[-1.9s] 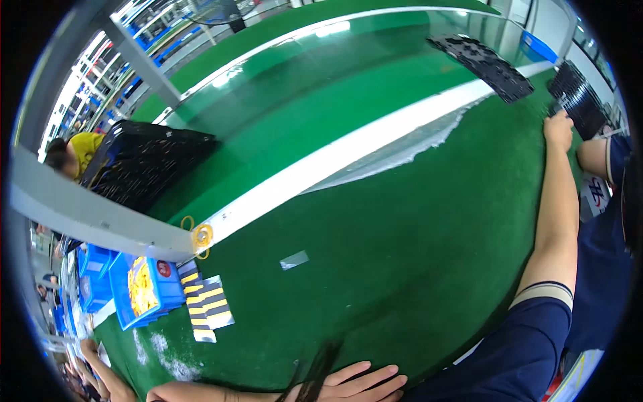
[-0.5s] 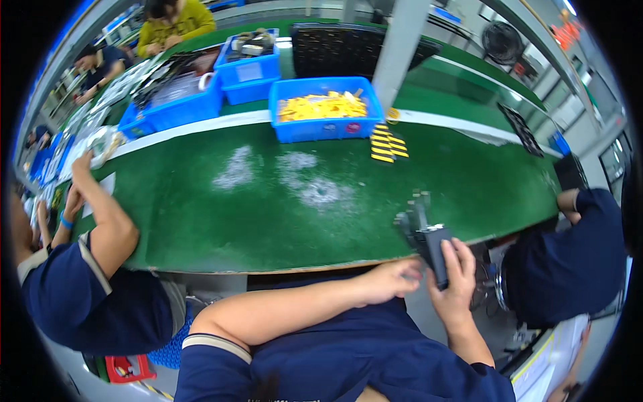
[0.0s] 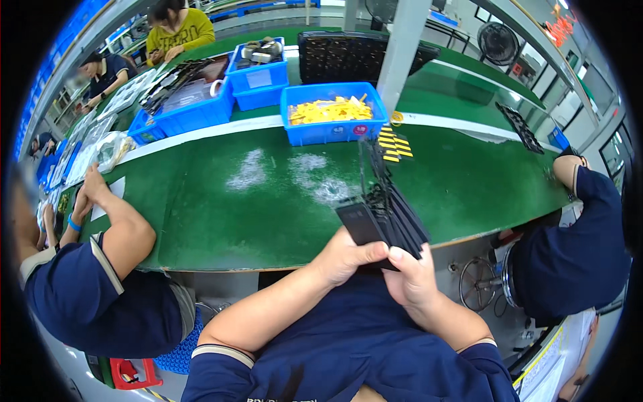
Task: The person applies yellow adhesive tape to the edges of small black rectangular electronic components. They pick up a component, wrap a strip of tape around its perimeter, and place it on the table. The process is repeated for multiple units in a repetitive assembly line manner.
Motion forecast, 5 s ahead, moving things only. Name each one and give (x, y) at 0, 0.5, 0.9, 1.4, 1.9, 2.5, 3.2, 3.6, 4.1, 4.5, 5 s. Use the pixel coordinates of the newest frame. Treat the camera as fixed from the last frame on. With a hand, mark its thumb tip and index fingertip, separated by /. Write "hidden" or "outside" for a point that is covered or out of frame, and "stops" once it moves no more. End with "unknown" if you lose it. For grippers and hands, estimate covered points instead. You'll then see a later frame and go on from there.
stack of black batteries with flex cables: (384, 221) (318, 200) (340, 198) (347, 212) (322, 212) stops
black battery with flex cable: hidden hidden hidden hidden (329, 217) (329, 217) (329, 217) (333, 189) (323, 164) stops
short yellow and black striped tape sheet: (403, 148) (403, 148) (405, 151) (405, 151) (366, 145) (339, 143) (355, 129) (365, 119) (350, 157) (351, 142) (347, 145)
left hand: (388, 246)/(397, 220) (333, 214)/(333, 205) (340, 229)/(324, 182) (329, 245)/(335, 185) (344, 171)/(338, 149) (327, 159)/(324, 148) (324, 192)/(310, 172) (343, 205)/(334, 173) (329, 161)/(330, 145) stops
right hand: (392, 248)/(386, 215) (402, 182)/(398, 185) (406, 146)/(408, 140) (402, 147)/(402, 128) (361, 134)/(358, 129) (341, 135)/(337, 131) (349, 135)/(347, 127) (359, 124)/(360, 111) (345, 158)/(344, 148) (343, 146)/(344, 136) (343, 148)/(341, 140)

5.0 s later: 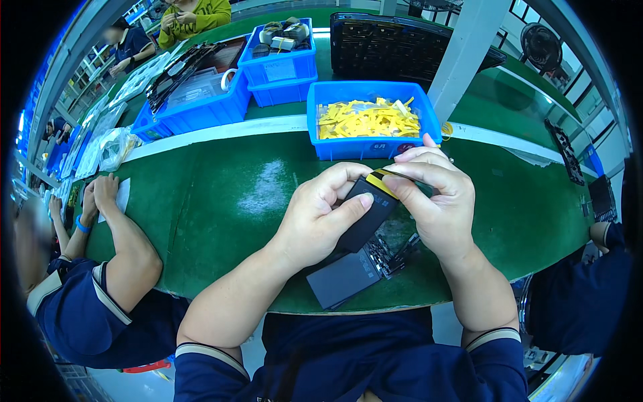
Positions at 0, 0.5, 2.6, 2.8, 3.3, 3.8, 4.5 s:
black battery with flex cable: (366, 213) (368, 213) (366, 202) (356, 190) (236, 172) stops
black battery with flex cable: hidden hidden hidden hidden (349, 274) (349, 274) (359, 261)
short yellow and black striped tape sheet: (394, 180) (402, 179) (393, 187) (388, 186) (386, 171) (373, 194) (403, 170)
left hand: (369, 201)/(373, 178) (371, 206)/(372, 179) (368, 202)/(365, 175) (356, 190)/(358, 167) (337, 178)/(330, 157) (360, 195)/(363, 178) (364, 279)/(349, 245)
right hand: (388, 183)/(388, 173) (383, 188)/(388, 171) (390, 191)/(396, 175) (388, 190)/(397, 179) (382, 186)/(390, 181) (377, 190)/(381, 183) (397, 170)/(400, 160)

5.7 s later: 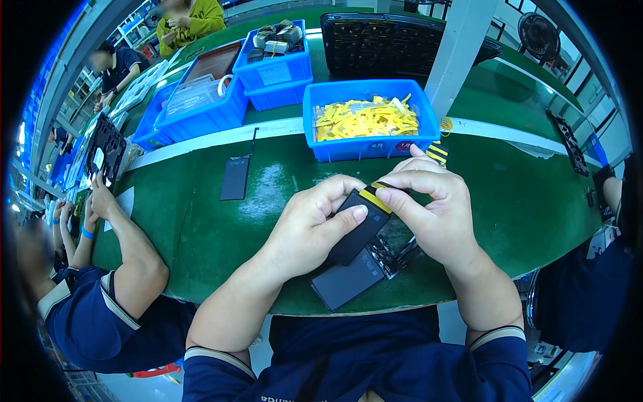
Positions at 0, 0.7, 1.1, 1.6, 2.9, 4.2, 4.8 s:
black battery with flex cable: (357, 227) (361, 225) (352, 215) (353, 209) (363, 210) (286, 161) (232, 179)
short yellow and black striped tape sheet: (380, 194) (389, 190) (360, 186) (360, 186) (376, 186) (371, 191) (363, 196)
left hand: (364, 210)/(367, 200) (367, 214)/(366, 190) (355, 195)/(356, 180) (352, 198)/(348, 173) (364, 207)/(360, 180) (278, 146)/(273, 133) (350, 198)/(353, 179)
right hand: (384, 197)/(382, 188) (379, 196)/(384, 188) (390, 192)/(389, 186) (384, 201)/(389, 199) (387, 189)/(391, 183) (375, 200)/(385, 195) (369, 214)/(384, 207)

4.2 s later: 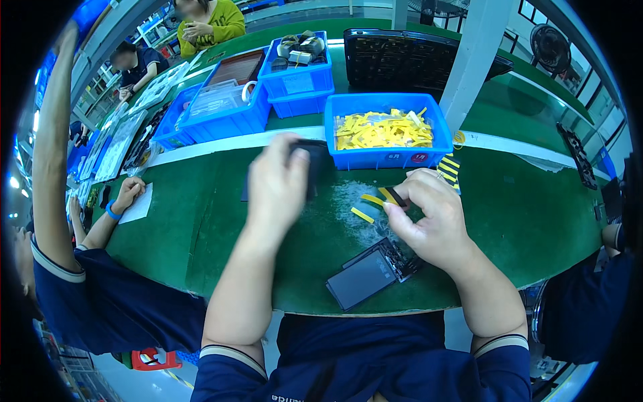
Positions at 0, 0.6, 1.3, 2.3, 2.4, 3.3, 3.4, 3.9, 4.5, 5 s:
black battery with flex cable: (308, 167) (257, 181) stops
black battery with flex cable: (363, 279) (363, 279) (363, 279) (371, 239) (373, 234) (374, 230) (376, 229) (370, 218) (371, 209) (374, 216)
short yellow and black striped tape sheet: (387, 198) (380, 203) (386, 208) (397, 195) (392, 202) (385, 203) (385, 201) (376, 190) (380, 191) (376, 187)
left hand: (301, 152)/(296, 140) (368, 204)/(371, 186) (380, 204)/(382, 189) (382, 234)/(377, 219) (383, 225)/(380, 213) (387, 222)/(383, 205) (388, 223)/(386, 202) (373, 203)/(372, 187) stops
right hand: (390, 207)/(400, 202) (384, 220)/(398, 214) (393, 197)/(392, 194) (404, 188)/(401, 182) (399, 196)/(397, 188) (393, 203)/(394, 195) (394, 204)/(395, 195) (406, 197)/(406, 194) (400, 204)/(405, 202) (402, 206)/(397, 190)

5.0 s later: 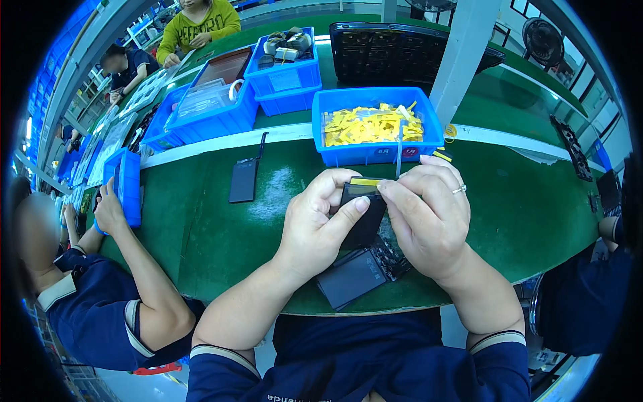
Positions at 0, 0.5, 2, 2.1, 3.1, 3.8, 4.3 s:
black battery with flex cable: (363, 214) (365, 215) (243, 185) stops
black battery with flex cable: hidden hidden (353, 276) (353, 276) (353, 276) (353, 276) (361, 245)
long yellow and black striped tape sheet: (442, 156) (442, 156) hidden (439, 169) (393, 172) (423, 158) (424, 185)
left hand: (364, 200)/(361, 182) (367, 206)/(359, 185) (351, 206)/(351, 194) (348, 203)/(347, 188) (372, 204)/(365, 184) (373, 234)/(352, 209) (373, 233)/(368, 218)
right hand: (393, 202)/(386, 186) (392, 195)/(390, 184) (412, 168)/(418, 169) (448, 149)/(455, 143) (401, 174)/(395, 163) (398, 170)/(399, 154) (399, 183)/(402, 170)

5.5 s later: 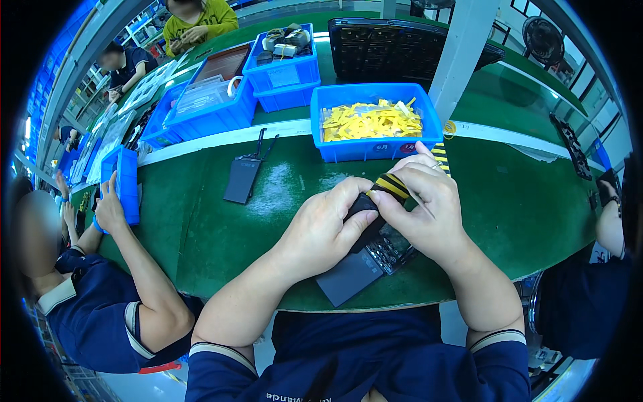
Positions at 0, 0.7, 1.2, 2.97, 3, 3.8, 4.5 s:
black battery with flex cable: (364, 221) (361, 201) (362, 197) (241, 179) stops
black battery with flex cable: hidden hidden hidden (352, 274) (352, 274) (361, 261) (360, 220)
long yellow and black striped tape sheet: (392, 187) (374, 229) (379, 234) (391, 186) (391, 187) (403, 172) (394, 189)
left hand: (374, 216)/(372, 189) (358, 195)/(358, 173) (353, 202)/(360, 175) (351, 193)/(352, 171) (353, 193)/(356, 170) (364, 275)/(350, 242) (368, 212)/(364, 194)
right hand: (381, 200)/(388, 188) (400, 204)/(394, 200) (398, 199)/(390, 192) (374, 202)/(381, 192) (374, 203)/(381, 191) (390, 177)/(393, 167) (379, 196)/(381, 186)

